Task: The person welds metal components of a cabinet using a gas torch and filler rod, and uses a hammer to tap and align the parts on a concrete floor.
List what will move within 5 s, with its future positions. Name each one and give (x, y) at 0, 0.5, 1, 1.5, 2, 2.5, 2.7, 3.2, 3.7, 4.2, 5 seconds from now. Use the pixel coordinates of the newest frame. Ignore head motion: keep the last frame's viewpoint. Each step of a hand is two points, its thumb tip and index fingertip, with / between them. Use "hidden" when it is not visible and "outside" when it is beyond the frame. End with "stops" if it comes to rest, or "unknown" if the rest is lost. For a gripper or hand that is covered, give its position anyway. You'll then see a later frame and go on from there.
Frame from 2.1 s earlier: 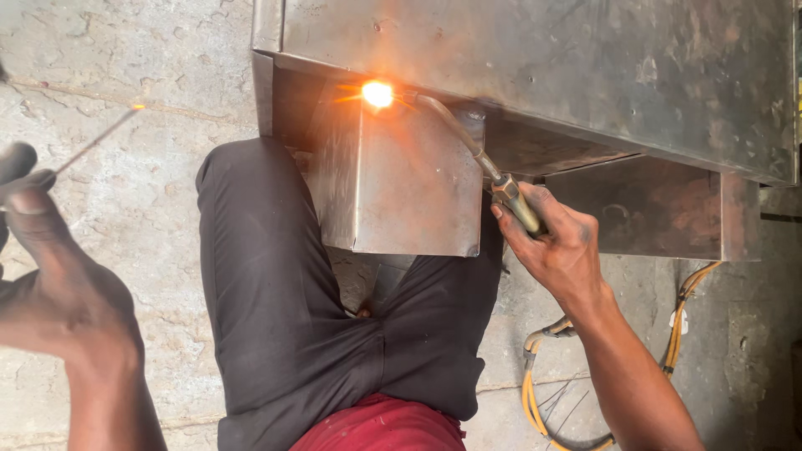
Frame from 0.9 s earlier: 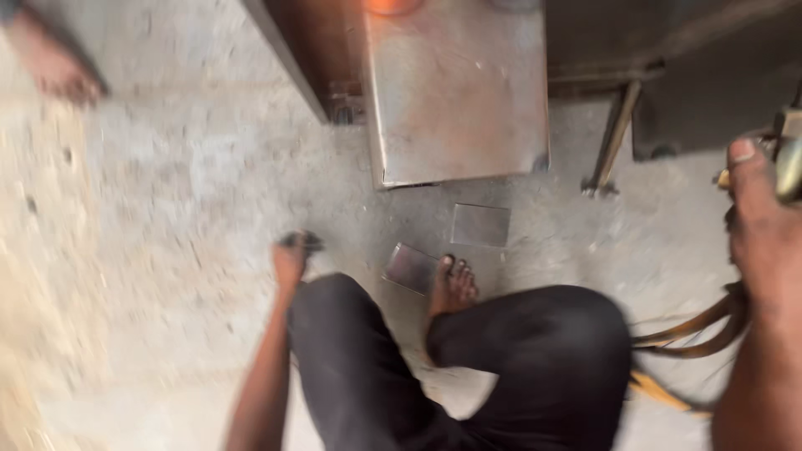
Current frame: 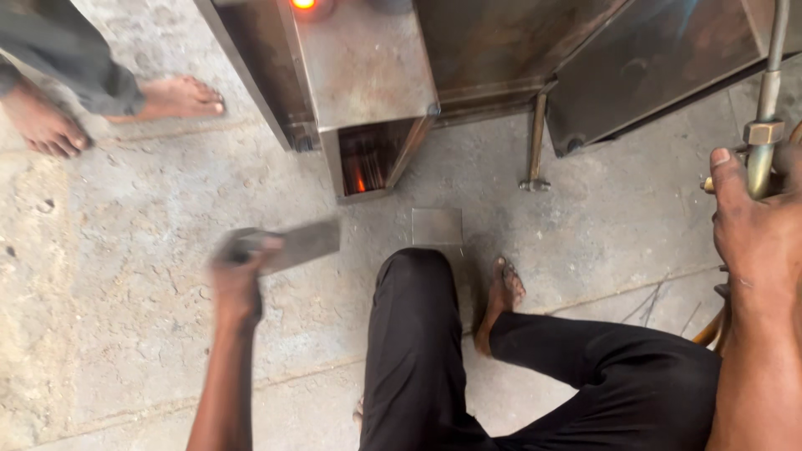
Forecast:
gas welding torch: (764, 113) (758, 98) (758, 100) (776, 105) (767, 151) (760, 150) (757, 149) (767, 115) hidden hidden (582, 119)
thin filler rod: hidden (343, 243) (343, 243) (343, 243) (343, 243) (343, 243) (343, 243) (343, 243) hidden hidden (463, 265)
small rectangular metal plate: (301, 244) (354, 112) (333, 131) (400, 147) (400, 144) (388, 139) (382, 141) (383, 144) (391, 120) stops
left hand: (277, 251)/(276, 240) (334, 76)/(265, 53) (391, 167)/(303, 128) (448, 144)/(342, 149) (447, 145)/(354, 148) (441, 147)/(356, 155) (441, 147)/(350, 149) (439, 144)/(350, 141) (343, 213)/(317, 206) (275, 252)/(274, 245) (471, 264)/(460, 250)
right hand: (724, 160)/(740, 167) (718, 153)/(728, 170) (716, 152)/(724, 168) (729, 144)/(744, 159) (733, 163)/(728, 185) (730, 158)/(715, 185) (728, 163)/(717, 185) (722, 154)/(736, 166) (670, 159)/(683, 166) (655, 165)/(670, 175) (590, 151)/(593, 133)

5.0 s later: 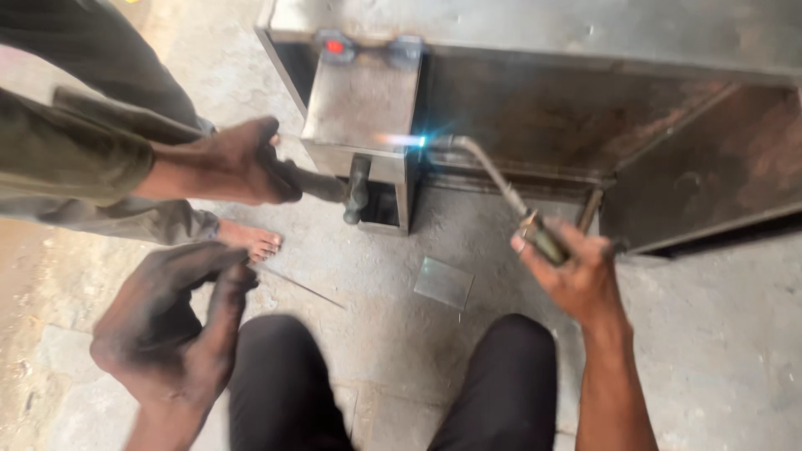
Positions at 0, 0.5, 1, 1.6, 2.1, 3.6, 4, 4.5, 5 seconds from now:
gas welding torch: (519, 209) (504, 217) (500, 232) stops
thin filler rod: (298, 286) (348, 216) (379, 172) hidden hidden hidden hidden hidden hidden
left hand: (233, 261)/(222, 247) (349, 163)/(361, 134) (320, 216)/(318, 192) (356, 150)/(350, 129) (354, 151)/(350, 133) (357, 155)/(350, 137) (359, 155)/(351, 135) (357, 156)/(351, 135) (353, 158)/(347, 135)
right hand: (521, 242)/(533, 226) (510, 243)/(519, 227) (499, 259)/(505, 245) (492, 264)/(503, 245) (490, 264)/(498, 251) stops

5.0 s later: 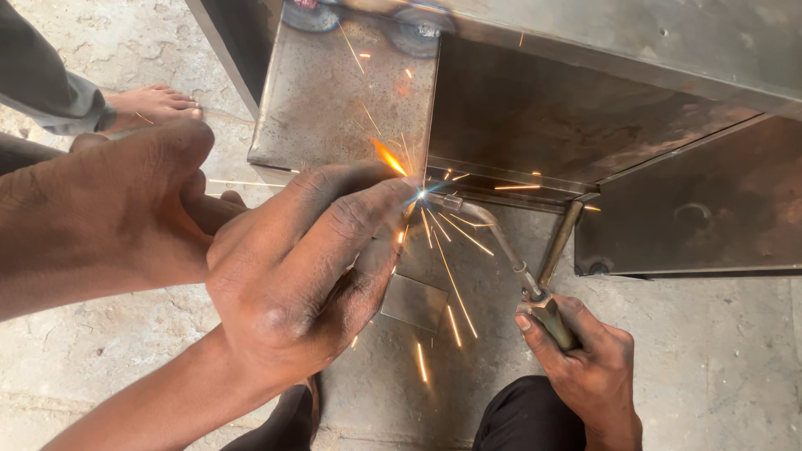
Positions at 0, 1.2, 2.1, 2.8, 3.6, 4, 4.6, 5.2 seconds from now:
gas welding torch: (530, 282) (523, 283) (520, 280) (517, 277) (514, 278) (512, 278) (530, 283) (524, 285)
left hand: (396, 211)/(402, 176) (390, 206)/(395, 175) (392, 205)/(393, 173) (390, 204)/(390, 170) (388, 215)/(381, 183) (376, 208)/(367, 179) (389, 224)/(385, 200) (417, 209)/(419, 185)

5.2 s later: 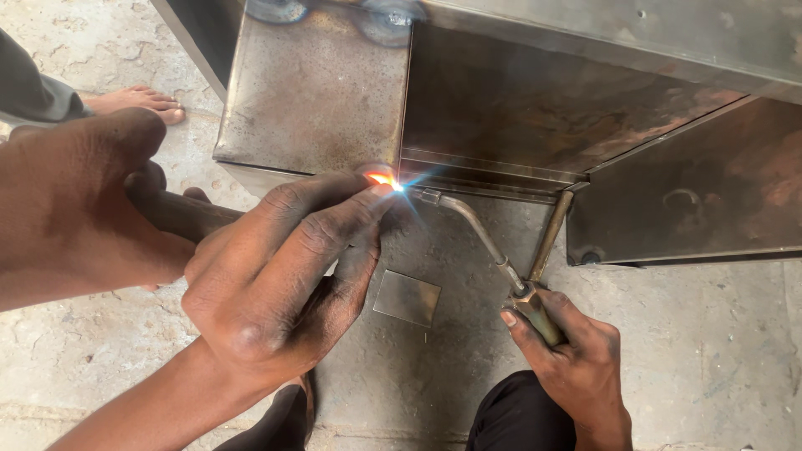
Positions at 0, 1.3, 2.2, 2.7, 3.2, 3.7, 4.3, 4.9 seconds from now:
gas welding torch: (511, 276) (506, 277) (547, 248) (485, 218) (473, 223) (496, 213) (511, 215) (538, 200)
thin filler rod: hidden hidden hidden (361, 243) (366, 229) (372, 213) (374, 210) (392, 215)
left hand: (380, 209)/(376, 185) (372, 203)/(370, 176) (342, 329)/(347, 299) (316, 232)/(298, 218) (328, 222)/(330, 226) (333, 222)/(330, 222) (326, 217)/(319, 222) (350, 228)/(350, 226)
right hand: (507, 319)/(511, 306) (504, 319)/(500, 311) (531, 285)/(549, 266) (486, 260)/(496, 236) (478, 266)/(488, 236) (489, 257)/(501, 233) (504, 263)/(521, 236) (522, 247)/(544, 225)

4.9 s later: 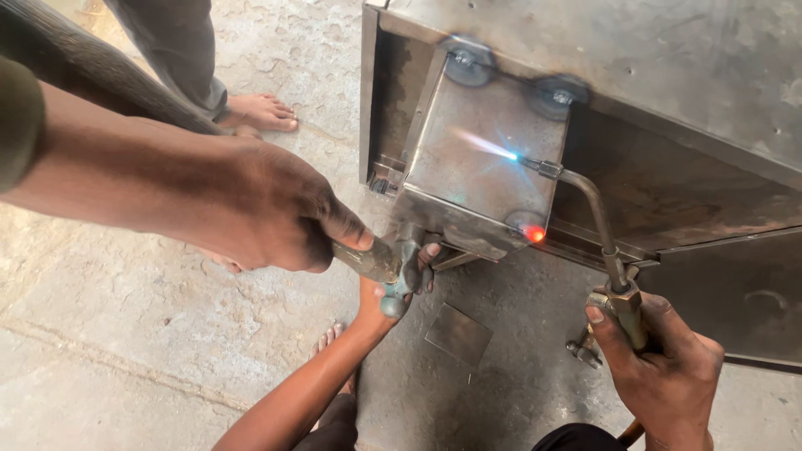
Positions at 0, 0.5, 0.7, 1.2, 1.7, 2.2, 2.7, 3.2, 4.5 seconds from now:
gas welding torch: (615, 272) (590, 273) (577, 274) (549, 271) (542, 268) (543, 265) (542, 263) (544, 263) (538, 262)
thin filler rod: (466, 251) (460, 244) (439, 224) (371, 158) (380, 164) hidden hidden hidden hidden
left hand: (427, 251)/(424, 249) (427, 245)/(413, 238) (365, 248)/(356, 238) (276, 176)/(268, 150) (262, 153)/(270, 113) (213, 152)/(265, 103) (282, 130)/(300, 80) (292, 134)/(303, 84) (312, 142)/(312, 86)
right hand: (592, 309)/(616, 295) (575, 314)/(593, 294) (567, 318)/(581, 299) (543, 313)/(560, 295) (535, 308)/(552, 292) (534, 304)/(553, 286) stops

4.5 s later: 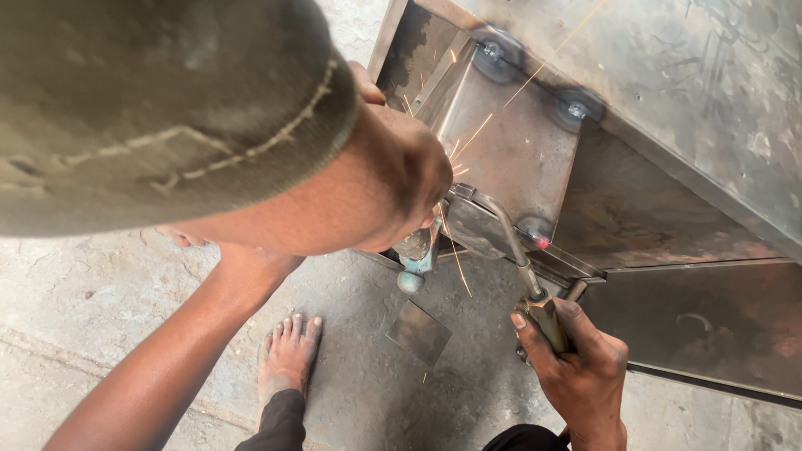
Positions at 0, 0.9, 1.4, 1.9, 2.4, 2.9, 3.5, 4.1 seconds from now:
gas welding torch: (529, 279) (529, 280) (532, 276) (609, 316) (500, 390) (417, 412) (425, 357) (420, 361)
thin filler rod: hidden hidden (388, 154) (207, 80) (191, 74) (250, 109) (300, 137) (306, 138)
left hand: (343, 132)/(337, 60) (333, 130)/(294, 49) (330, 168)/(279, 88) (98, 85)/(69, 59) (92, 34)/(79, 8) (232, 105)/(232, 89) (272, 135)/(259, 117) (281, 140)/(265, 123)
right hand: (519, 318)/(537, 304) (520, 320)/(537, 306) (523, 314)/(539, 300) (588, 366)/(615, 349) (504, 431)/(540, 413) outside/(437, 429) (406, 390)/(439, 371) (400, 386)/(434, 371)

